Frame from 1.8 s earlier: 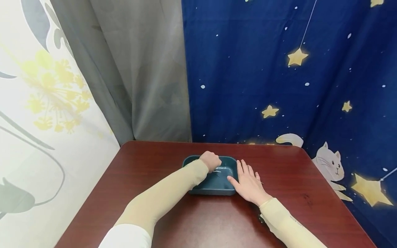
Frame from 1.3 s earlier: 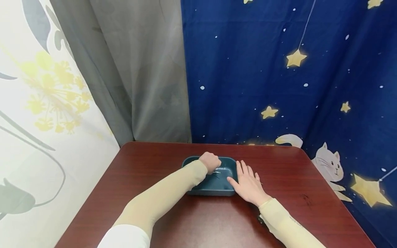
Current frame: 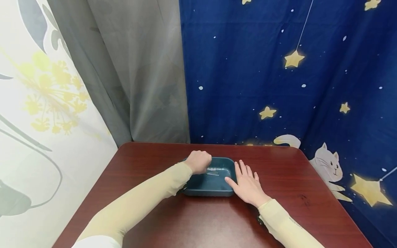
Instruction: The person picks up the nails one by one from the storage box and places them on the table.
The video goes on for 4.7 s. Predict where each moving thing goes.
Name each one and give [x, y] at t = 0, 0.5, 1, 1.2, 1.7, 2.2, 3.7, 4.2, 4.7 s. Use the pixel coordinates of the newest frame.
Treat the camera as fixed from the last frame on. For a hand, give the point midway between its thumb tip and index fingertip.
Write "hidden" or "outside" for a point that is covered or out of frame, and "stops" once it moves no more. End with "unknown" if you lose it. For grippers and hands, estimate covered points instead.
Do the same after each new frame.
thin silver nail: [210, 169] [198, 164] [181, 159] [175, 159] [164, 164] [155, 169] [152, 175] stops
left hand: [203, 169] [188, 165] [172, 163] [166, 163] [155, 167] [146, 172] [158, 164] [193, 158] [204, 171]

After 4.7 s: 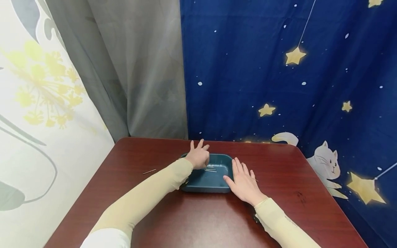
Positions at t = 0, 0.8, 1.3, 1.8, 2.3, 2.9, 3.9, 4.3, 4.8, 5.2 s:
thin silver nail: [210, 171] [210, 169] [210, 167] [205, 164] [186, 160] [168, 158] [152, 175] [148, 179] stops
left hand: [202, 168] [202, 169] [203, 171] [197, 168] [177, 165] [158, 164] [141, 181] [136, 185] [136, 181] [137, 180]

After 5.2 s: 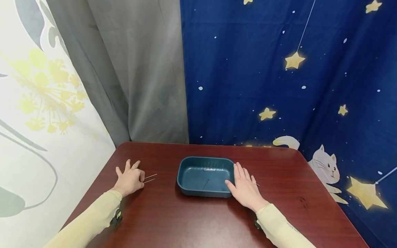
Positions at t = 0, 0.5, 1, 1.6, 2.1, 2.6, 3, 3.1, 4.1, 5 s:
thin silver nail: [206, 184] [206, 184] [206, 184] [206, 184] [206, 183] [208, 186] [207, 188] [207, 186] [193, 172] [170, 174]
left hand: [138, 184] [162, 167] [193, 173] [203, 180] [204, 181] [204, 182] [201, 185] [200, 185] [182, 175] [157, 178]

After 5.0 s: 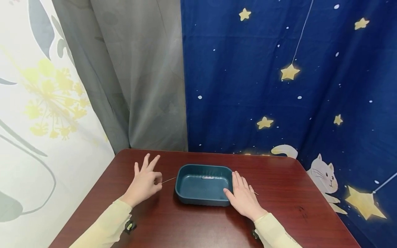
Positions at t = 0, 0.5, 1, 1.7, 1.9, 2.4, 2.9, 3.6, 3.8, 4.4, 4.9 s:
thin silver nail: [168, 180] [155, 189] [147, 193] [147, 192] stops
left hand: [156, 185] [141, 195] [135, 197] [137, 192] [146, 186] [180, 167] [206, 165] [209, 171] [206, 174] [206, 178] [204, 180]

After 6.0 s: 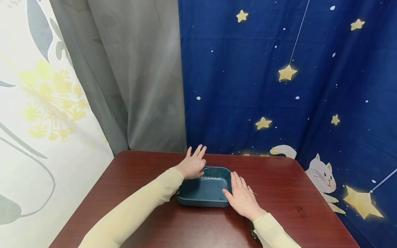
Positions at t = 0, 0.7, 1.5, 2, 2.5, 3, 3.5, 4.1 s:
thin silver nail: [205, 169] [187, 173] [163, 178] [149, 189] [145, 196] [146, 198] [144, 198] [141, 200]
left hand: [199, 170] [179, 174] [155, 181] [139, 192] [135, 199] [136, 200] [154, 188] [197, 175]

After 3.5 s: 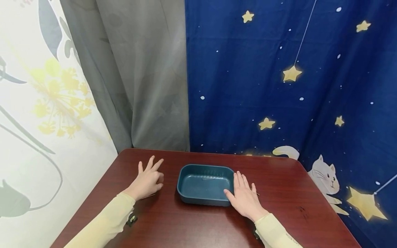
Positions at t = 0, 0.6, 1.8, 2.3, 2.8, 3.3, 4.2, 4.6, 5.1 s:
thin silver nail: [209, 179] [209, 179] [209, 179] [211, 179] [210, 179] [210, 178] [210, 169] [205, 168] [181, 168]
left hand: [158, 186] [200, 174] [203, 180] [203, 180] [202, 180] [201, 181] [201, 173] [195, 171] [169, 171]

